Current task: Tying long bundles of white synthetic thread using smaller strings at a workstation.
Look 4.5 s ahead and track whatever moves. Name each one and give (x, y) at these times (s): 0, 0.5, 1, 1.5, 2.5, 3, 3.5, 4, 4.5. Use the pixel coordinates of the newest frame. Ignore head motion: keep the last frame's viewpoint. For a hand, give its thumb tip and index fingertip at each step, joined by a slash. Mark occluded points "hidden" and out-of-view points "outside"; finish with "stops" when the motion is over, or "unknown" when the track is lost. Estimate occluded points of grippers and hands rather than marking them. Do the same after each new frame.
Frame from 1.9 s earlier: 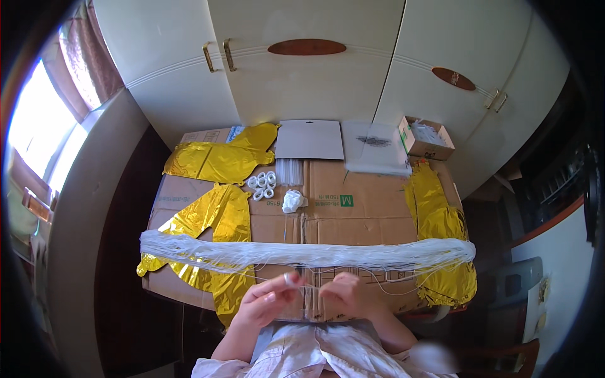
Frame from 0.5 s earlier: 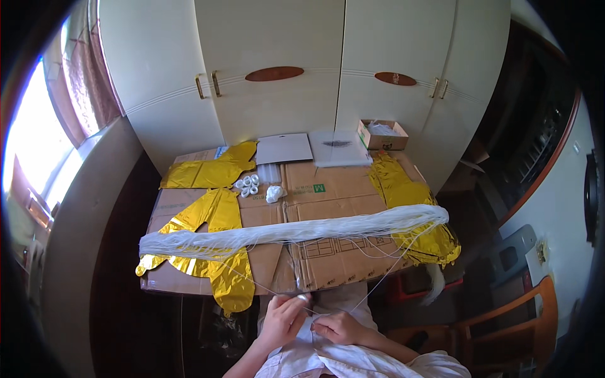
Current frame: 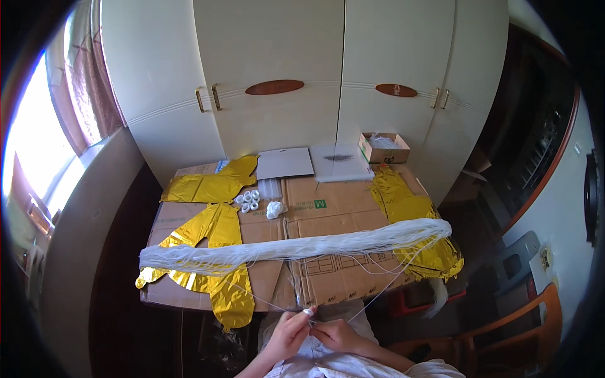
white string wound into a coil: (308, 313) (303, 306) (304, 320) (301, 323) (301, 293) (297, 275) (293, 277) (298, 286) (294, 281)
left hand: (311, 330)/(312, 311) (301, 318)/(305, 312) (297, 316)/(300, 317) (296, 327)/(305, 322) (301, 299)/(307, 294) (294, 287)/(300, 272) (296, 285)/(299, 277) (300, 290)/(303, 287) (296, 289)/(296, 285)
right hand: (313, 333)/(314, 330) (314, 326)/(315, 325) (314, 326)/(314, 323) (310, 321)/(310, 319) (303, 288)/(303, 285) (304, 280)/(300, 280) (310, 286)/(305, 280) (307, 287)/(298, 278) (300, 281)/(296, 276)

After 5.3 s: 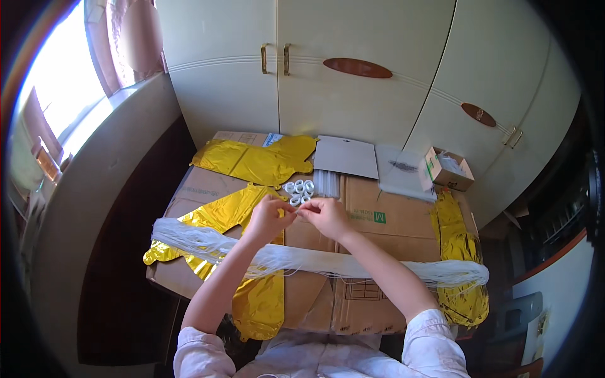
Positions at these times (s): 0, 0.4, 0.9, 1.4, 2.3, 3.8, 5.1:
white string wound into a coil: (294, 211) (294, 187) (292, 190) (292, 190) hidden hidden hidden
white string wound into a coil: hidden hidden hidden hidden hidden (379, 254) (385, 226)
left hand: (294, 215)/(290, 210) (294, 194)/(289, 192) (290, 196)/(287, 195) (291, 194)/(287, 194) (299, 275)/(293, 273) (372, 272)/(372, 266) (377, 248)/(373, 243)
right hand: (299, 212)/(299, 209) (297, 191)/(301, 190) (299, 194)/(298, 192) (299, 197)/(298, 195) (335, 274)/(335, 271) (379, 292)/(370, 264) (410, 216)/(389, 234)

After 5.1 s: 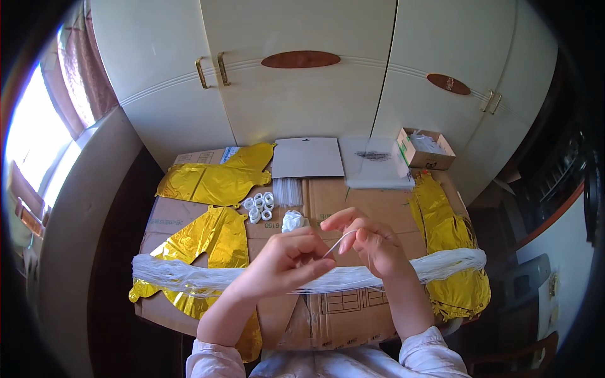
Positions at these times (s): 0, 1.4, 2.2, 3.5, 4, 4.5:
white string wound into a coil: (337, 244) (312, 212) (309, 254) (307, 221) (312, 230) (312, 238)
left hand: (331, 269)/(328, 262) (305, 259)/(316, 204) (297, 255)/(305, 257) (301, 221)/(311, 228) (308, 233)/(312, 232) (305, 249)/(319, 243)
right hand: (363, 231)/(342, 253) (337, 257)/(336, 269) (332, 250)/(331, 249) (318, 252)/(318, 253) (329, 243)/(326, 247) (321, 244)/(320, 246)

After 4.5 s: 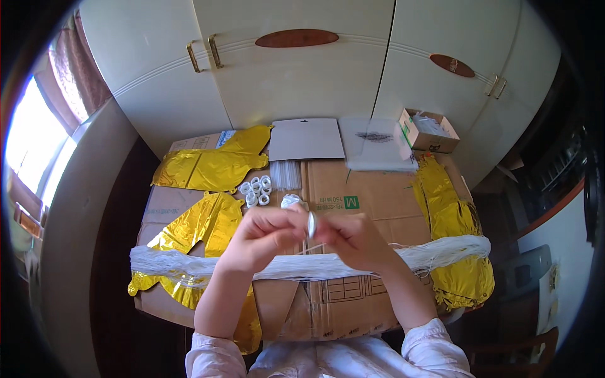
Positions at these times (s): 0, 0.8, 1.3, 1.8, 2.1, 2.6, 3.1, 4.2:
white string wound into a coil: (311, 224) (300, 198) (314, 215) (314, 203) (320, 204) (327, 226) (317, 199) (318, 215)
left hand: (303, 237)/(318, 230) (297, 216)/(307, 211) (303, 222)/(313, 214) (306, 222)/(323, 200) (312, 222)/(325, 200) (325, 237)/(331, 231) (311, 215)/(325, 199) (316, 221)/(327, 221)
right hand: (321, 231)/(320, 232) (314, 240)/(313, 243) (326, 225)/(326, 222) (319, 219)/(319, 215) (323, 220)/(330, 216) (325, 219)/(331, 214) (320, 219)/(324, 213) (335, 210)/(337, 205)

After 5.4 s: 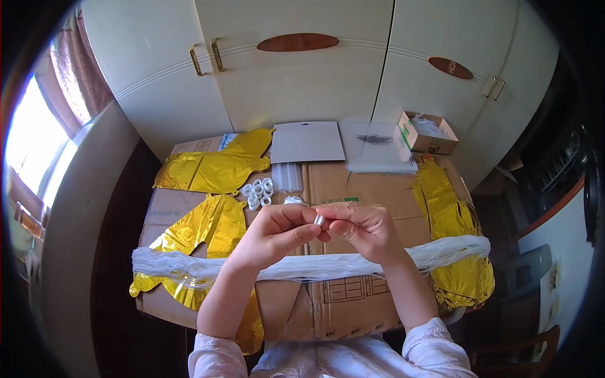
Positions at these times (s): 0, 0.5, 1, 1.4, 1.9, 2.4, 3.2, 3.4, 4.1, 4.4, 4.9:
white string wound into a coil: (319, 220) (317, 220) (316, 220) (317, 217) (304, 208) (258, 187) (259, 190) (259, 191) hidden hidden hidden
left hand: (316, 226)/(324, 226) (313, 229)/(318, 224) (315, 224)/(309, 207) (312, 222)/(312, 213) (299, 203)/(298, 199) (262, 191)/(259, 188) (262, 196)/(259, 194) (262, 195)/(259, 192) (291, 229)/(291, 213) (335, 248)/(334, 240) (342, 253)/(341, 245)
right hand: (330, 228)/(320, 212) (326, 228)/(322, 217) (326, 227)/(325, 219) (325, 223)/(324, 216) (320, 215)/(319, 208) (320, 212)/(318, 209) (318, 213)/(316, 209) (319, 213)/(315, 211) (382, 231)/(378, 226) (380, 233)/(369, 229) (385, 250)/(383, 248)

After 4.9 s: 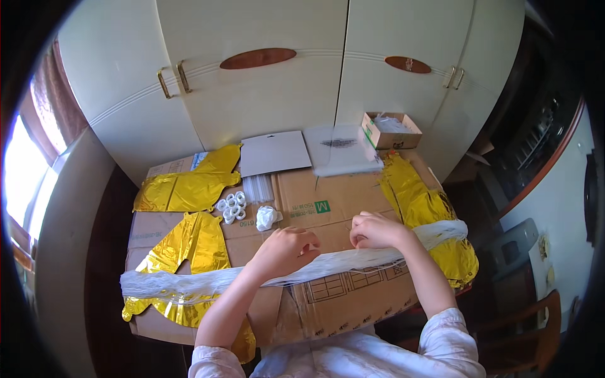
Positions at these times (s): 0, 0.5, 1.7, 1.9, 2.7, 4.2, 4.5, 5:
white string wound into a coil: (357, 246) (302, 221) (258, 229) (279, 209) (273, 208) (234, 218) (270, 222) (258, 215)
left hand: (318, 253)/(316, 246) (304, 239)/(300, 236) (216, 222)/(232, 234) (180, 185)/(184, 162) (225, 195)/(221, 202) (215, 238)/(242, 224) (255, 230)/(270, 212) (244, 216)/(259, 212)
right hand: (360, 246)/(359, 244) (303, 227)/(303, 215) (292, 239)/(288, 245) (301, 222)/(301, 232) (317, 214)/(314, 215) (287, 211)/(286, 209) (293, 211)/(291, 211) (282, 219)/(281, 217)

